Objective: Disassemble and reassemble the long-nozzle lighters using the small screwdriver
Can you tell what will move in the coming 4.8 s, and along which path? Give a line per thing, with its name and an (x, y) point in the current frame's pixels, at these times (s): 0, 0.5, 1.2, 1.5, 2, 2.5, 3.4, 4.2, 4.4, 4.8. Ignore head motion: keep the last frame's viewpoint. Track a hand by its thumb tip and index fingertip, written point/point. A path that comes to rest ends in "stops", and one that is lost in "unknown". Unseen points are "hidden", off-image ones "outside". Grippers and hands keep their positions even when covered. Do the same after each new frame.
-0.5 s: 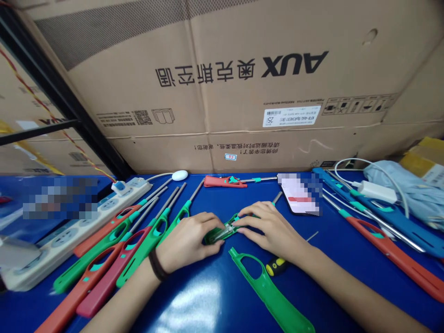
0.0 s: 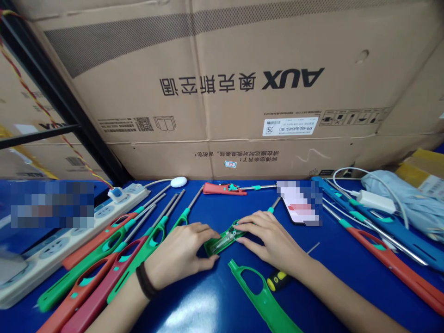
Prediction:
left hand: (215, 255)/(220, 241) (217, 252)/(220, 246) (217, 251)/(222, 243) (218, 251)/(228, 243) (219, 251)/(229, 244) (219, 251)/(229, 245) (219, 251)/(232, 242) stops
right hand: (240, 241)/(233, 233) (241, 238)/(239, 238) (241, 241)/(241, 241) (242, 243)/(241, 243) (249, 238)/(243, 238) (252, 243)/(243, 246) (253, 239)/(241, 242) (258, 229)/(245, 229) (264, 219)/(253, 218) (271, 220)/(259, 216)

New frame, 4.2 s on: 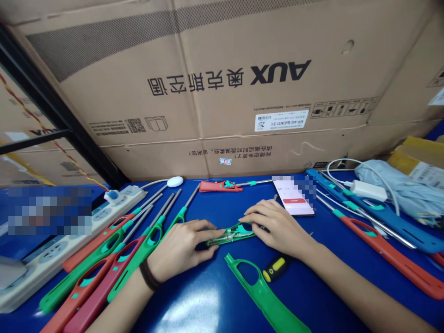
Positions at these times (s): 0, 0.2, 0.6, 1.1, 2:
opened green long-nozzle lighter: (230, 234) (231, 232) (226, 229) (216, 226) (214, 227)
left hand: (214, 245)/(226, 235) (216, 246)/(229, 233) (213, 243)/(227, 235) (201, 235)/(211, 232) (200, 236)/(210, 232)
right hand: (252, 223)/(240, 223) (259, 213)/(248, 213) (266, 214)/(254, 210) (252, 225)/(247, 222) (250, 225)/(243, 223)

